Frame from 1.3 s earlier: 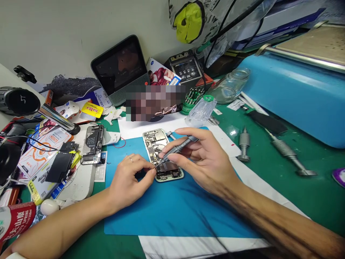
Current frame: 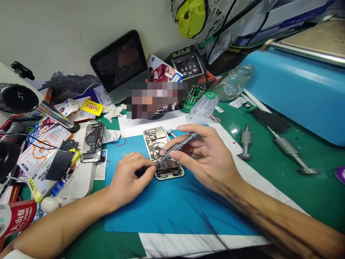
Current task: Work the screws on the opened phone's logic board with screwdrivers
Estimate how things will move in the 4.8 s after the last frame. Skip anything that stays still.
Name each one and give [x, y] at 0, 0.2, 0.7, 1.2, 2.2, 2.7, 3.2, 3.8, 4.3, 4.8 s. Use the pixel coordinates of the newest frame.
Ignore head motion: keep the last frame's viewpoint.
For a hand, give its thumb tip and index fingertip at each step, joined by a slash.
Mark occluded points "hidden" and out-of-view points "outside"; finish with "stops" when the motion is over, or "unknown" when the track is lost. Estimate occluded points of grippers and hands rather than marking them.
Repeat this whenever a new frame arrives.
slim dark gray screwdriver: [177, 147] [178, 147] [176, 147] [177, 147] [179, 145] [190, 143] [179, 153] [177, 157] hidden hidden
left hand: [154, 166]/[158, 170] [155, 167]/[159, 169] [155, 167]/[159, 169] [156, 167]/[160, 171] [155, 168]/[160, 166] [160, 185]/[165, 180] [173, 202]/[166, 176] [171, 198]/[165, 174] stops
right hand: [171, 152]/[178, 131] [171, 153]/[177, 131] [172, 150]/[176, 129] [170, 150]/[178, 131] [174, 148]/[179, 128] [184, 149]/[199, 115] [171, 159]/[170, 148] [169, 162]/[167, 153] unknown

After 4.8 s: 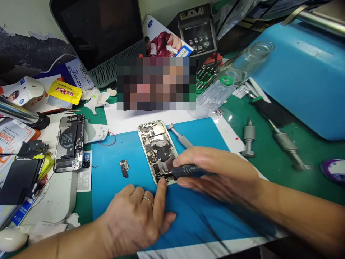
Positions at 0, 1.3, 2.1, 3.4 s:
slim dark gray screwdriver: hidden [182, 197] [187, 191] [186, 191]
left hand: [173, 211]/[165, 182] [172, 212]/[158, 180] [177, 218]/[162, 179] [175, 217]/[162, 182]

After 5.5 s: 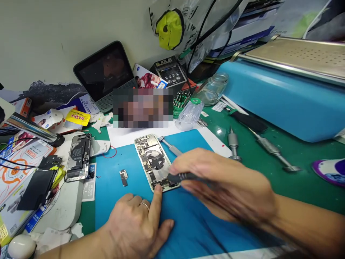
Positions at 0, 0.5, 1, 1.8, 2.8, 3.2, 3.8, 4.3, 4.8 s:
slim dark gray screwdriver: [181, 177] [167, 174] [165, 175] [169, 171] stops
left hand: [174, 220]/[161, 191] [171, 224]/[164, 194] [170, 220]/[161, 190] [152, 189]/[155, 186] [152, 187]/[153, 188] stops
right hand: [177, 181]/[172, 179] [164, 177]/[155, 174] [166, 175]/[156, 165] [173, 172]/[174, 153] [168, 176]/[170, 148] [168, 176]/[170, 148] [168, 177]/[170, 151] [168, 178]/[170, 150] [169, 178]/[172, 150]

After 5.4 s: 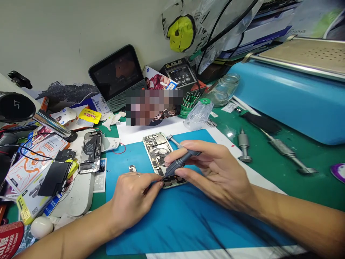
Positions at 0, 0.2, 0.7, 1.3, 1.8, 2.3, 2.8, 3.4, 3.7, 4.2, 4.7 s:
slim dark gray screwdriver: [179, 163] [178, 163] [180, 163] [182, 163] [182, 164] [181, 166] [181, 150] [173, 164] [171, 165] [169, 166] [164, 173]
left hand: [161, 181]/[163, 182] [161, 181]/[163, 181] [162, 181]/[163, 180] [160, 181]/[164, 182] [160, 180]/[164, 182] [162, 182]/[164, 183] [169, 198]/[169, 193] [174, 204]/[168, 184] [174, 205]/[169, 184] [174, 204]/[169, 184] [173, 203]/[167, 193]
right hand: [180, 171]/[184, 144] [178, 171]/[183, 145] [179, 170]/[183, 144] [178, 171]/[182, 149] [181, 172]/[186, 145] [175, 173]/[175, 162] [178, 158]/[185, 132] [173, 170]/[169, 151] [171, 171]/[164, 152] [172, 173]/[164, 155] [170, 179]/[157, 164]

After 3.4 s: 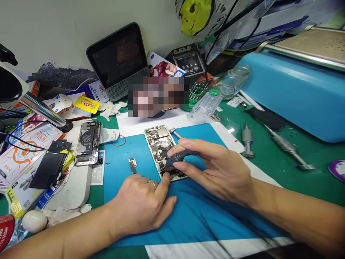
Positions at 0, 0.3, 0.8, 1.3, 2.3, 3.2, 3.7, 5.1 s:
slim dark gray screwdriver: [178, 157] [175, 158] [174, 159] [171, 166] [167, 169] [165, 171] [167, 170] [194, 133]
left hand: [175, 198]/[169, 177] [175, 199]/[169, 177] [175, 197]/[169, 178] [174, 197]/[167, 187] [174, 195]/[167, 185] [174, 196]/[167, 186] [174, 195]/[166, 190] [178, 202]/[178, 185]
right hand: [177, 164]/[177, 143] [175, 164]/[171, 145] [175, 166]/[172, 147] [174, 173]/[166, 156] [175, 171]/[160, 164] [172, 172]/[154, 165] [174, 173]/[158, 163] [189, 133]/[179, 122]

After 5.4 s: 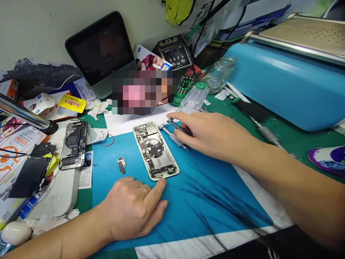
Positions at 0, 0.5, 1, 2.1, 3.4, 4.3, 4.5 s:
slim dark gray screwdriver: [181, 129] [176, 133] [179, 137] [181, 135] [177, 149] stops
silver screwdriver with round cap: [174, 138] [174, 138] [174, 138] [171, 131] [188, 116] [181, 119] [178, 126]
right hand: [177, 130]/[170, 119] [171, 132]/[167, 126] [169, 138]/[170, 136] [173, 137]/[175, 136] [179, 120]/[184, 118] [170, 130]/[176, 129] [169, 134]/[176, 134]

